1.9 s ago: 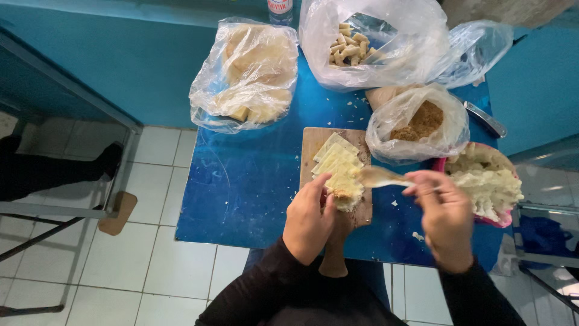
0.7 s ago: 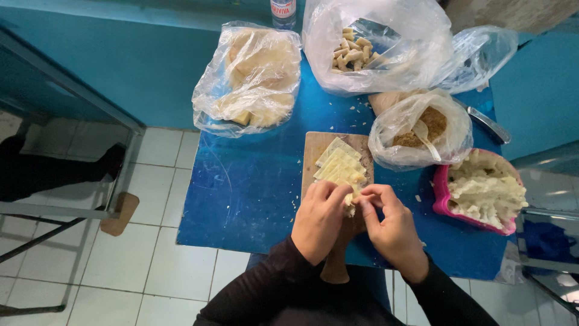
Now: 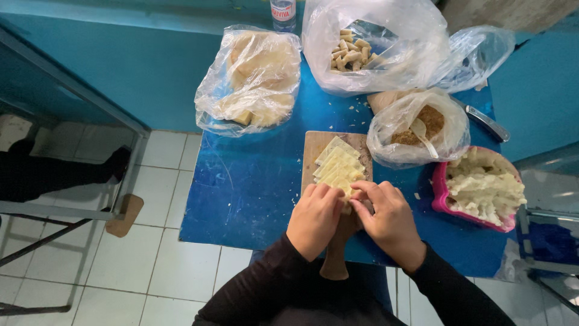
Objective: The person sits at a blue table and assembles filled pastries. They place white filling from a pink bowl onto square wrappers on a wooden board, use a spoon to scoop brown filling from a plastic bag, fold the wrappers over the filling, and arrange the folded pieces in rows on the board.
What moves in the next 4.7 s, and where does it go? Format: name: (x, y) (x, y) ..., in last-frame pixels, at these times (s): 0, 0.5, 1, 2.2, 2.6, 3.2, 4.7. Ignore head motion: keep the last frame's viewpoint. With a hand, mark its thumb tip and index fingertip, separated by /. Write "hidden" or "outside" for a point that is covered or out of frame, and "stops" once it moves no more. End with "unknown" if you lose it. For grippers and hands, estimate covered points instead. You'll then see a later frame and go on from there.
pale yellow pastry wrapper: (346, 201) (347, 199) (347, 190) (343, 187) (343, 184) (342, 177) hidden
left hand: (339, 203)/(343, 195) (335, 213)/(343, 202) (334, 201)/(337, 191) (328, 192)/(336, 188) (330, 192)/(334, 188) (327, 186)/(332, 182) (340, 134)/(337, 105)
right hand: (354, 203)/(354, 185) (363, 215)/(350, 199) (353, 199)/(353, 194) (353, 190)/(349, 186) (351, 188)/(348, 185) (354, 185)/(346, 178) (422, 152)/(423, 138)

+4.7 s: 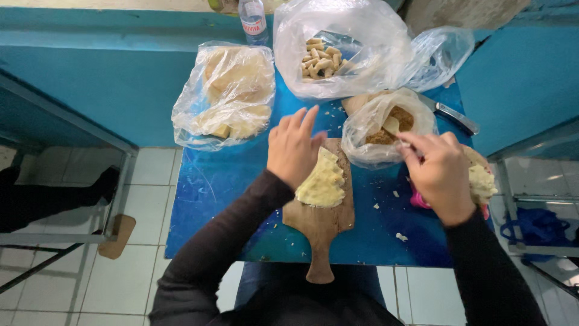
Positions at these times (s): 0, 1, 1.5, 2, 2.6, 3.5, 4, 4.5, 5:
white plastic spoon: (398, 133) (431, 144) (349, 189) (344, 191) (406, 141) stops
left hand: (322, 138)/(315, 109) (312, 201)/(304, 193) (309, 196)/(303, 191) (315, 194)/(311, 186) (329, 194)/(329, 181) (324, 208)/(329, 200) (326, 201)/(327, 195) (316, 199)/(323, 194) (318, 189)/(318, 185)
right hand: (400, 149)/(400, 135) (463, 144)/(453, 146) (373, 198)/(367, 189) (377, 219)/(357, 202) (358, 193)/(363, 185) (347, 209)/(342, 196) (340, 200)/(342, 195) (338, 195)/(334, 190) (337, 189)/(337, 183)

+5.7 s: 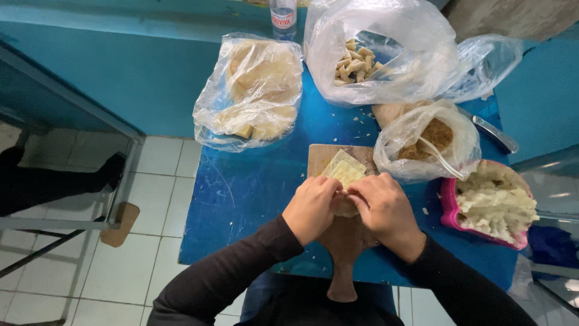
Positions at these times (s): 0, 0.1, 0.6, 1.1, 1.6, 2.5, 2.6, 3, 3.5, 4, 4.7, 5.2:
white plastic spoon: (439, 156) (439, 156) (439, 156) (438, 154) (438, 152) (449, 139) (453, 142) (442, 138) (409, 193) (356, 235) (438, 147) (438, 147)
stack of square wrappers: (345, 169) (345, 169) (345, 169) (349, 180) (355, 181) (357, 199) (346, 204) (344, 209) (340, 201) stops
pale yellow pastry wrapper: (345, 193) (344, 191) (336, 180) hidden hidden hidden hidden hidden hidden hidden hidden hidden
pale yellow pastry wrapper: hidden hidden hidden hidden hidden hidden hidden (345, 215) (340, 218) (340, 218) (346, 223) (349, 228)
left hand: (332, 200)/(338, 192) (333, 198)/(337, 190) (330, 188)/(319, 176) (336, 177)/(323, 171) (345, 171)/(337, 166) (341, 179)/(339, 149) (331, 194)/(328, 161) (328, 207)/(323, 169) (322, 225)/(312, 217) (322, 228)/(315, 224) (329, 232)/(324, 230) (338, 233)/(340, 217)
right hand: (353, 198)/(350, 189) (352, 197)/(350, 188) (347, 188)/(345, 174) (379, 96)/(432, 53) (434, 165)/(446, 149) (479, 130)/(470, 130) (484, 131)/(476, 133) (459, 128)/(453, 129) (444, 188)/(432, 186) (367, 252)/(361, 240) (424, 172)/(435, 154) (361, 236)/(367, 232)

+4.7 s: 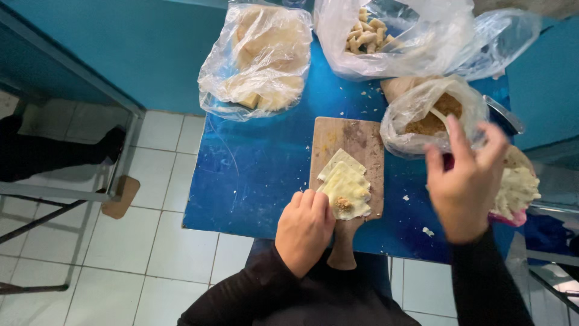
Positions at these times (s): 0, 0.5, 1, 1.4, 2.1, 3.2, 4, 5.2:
left hand: (330, 208)/(325, 207) (339, 210)/(341, 194) (338, 220)/(347, 204) (338, 222)/(346, 210) (339, 201)/(335, 199) (328, 208)/(335, 199) (331, 206)/(333, 198) (334, 197)/(332, 194)
right hand: (429, 152)/(441, 134) (361, 214)/(367, 211) (366, 208)/(368, 200) (366, 210)/(371, 200) (346, 201)/(353, 201) (349, 215)/(347, 197) (347, 201)/(348, 197) (346, 197)/(348, 194)

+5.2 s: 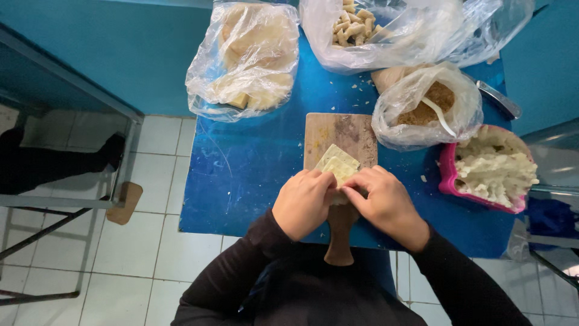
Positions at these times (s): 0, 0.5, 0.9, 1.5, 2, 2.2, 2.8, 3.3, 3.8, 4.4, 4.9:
white plastic spoon: (440, 113) (440, 113) (440, 113) (440, 113) (440, 113) (440, 113) (436, 114) (445, 103) (450, 108) (366, 181) (363, 185)
large plastic bag of rolled pastries: (378, 25) (378, 25) (378, 25) (378, 25) (378, 25) (378, 25) (378, 25) (361, 27) (365, 32) stops
pale yellow pastry wrapper: (339, 190) (339, 191) (340, 186) (339, 179) (333, 175) (337, 175) hidden hidden hidden hidden hidden
left hand: (332, 193)/(330, 190) (330, 198)/(332, 192) (326, 195)/(329, 188) (326, 192)/(328, 182) (326, 193)/(321, 182) (327, 191)/(321, 180) (362, 93)/(378, 73) (323, 58)/(330, 45) (329, 134)/(332, 117) (323, 193)/(314, 185) (323, 193)/(314, 187)
right hand: (344, 192)/(346, 188) (347, 196)/(343, 189) (348, 191)/(345, 184) (349, 185)/(343, 178) (353, 187)/(337, 168) (351, 170)/(345, 150) (438, 134)/(451, 119) (457, 95)/(460, 96) (483, 100)/(474, 100) (388, 179)/(384, 174) (382, 201)/(379, 189)

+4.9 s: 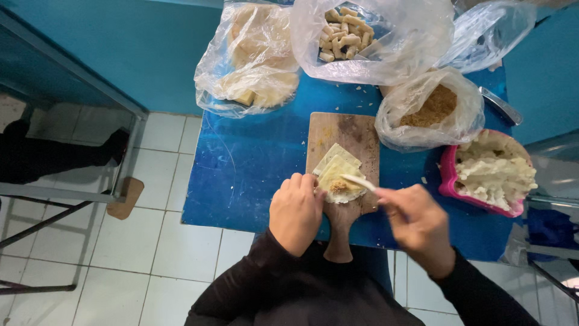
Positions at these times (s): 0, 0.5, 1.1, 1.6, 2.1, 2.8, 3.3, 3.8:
white plastic spoon: (365, 185) (439, 117) stops
left hand: (324, 193)/(316, 187) (329, 193)/(324, 192) (339, 199)/(346, 181) (338, 199)/(347, 179) (333, 201)/(340, 191) (336, 186)/(333, 187) (333, 175)/(328, 177) (331, 175)/(328, 177)
right hand: (382, 203)/(379, 190) (436, 146)/(445, 126) (358, 201)/(365, 196) (358, 195)/(365, 180) (347, 193)/(350, 180) (354, 190)/(355, 180) (358, 203)/(348, 188) (357, 207)/(337, 187)

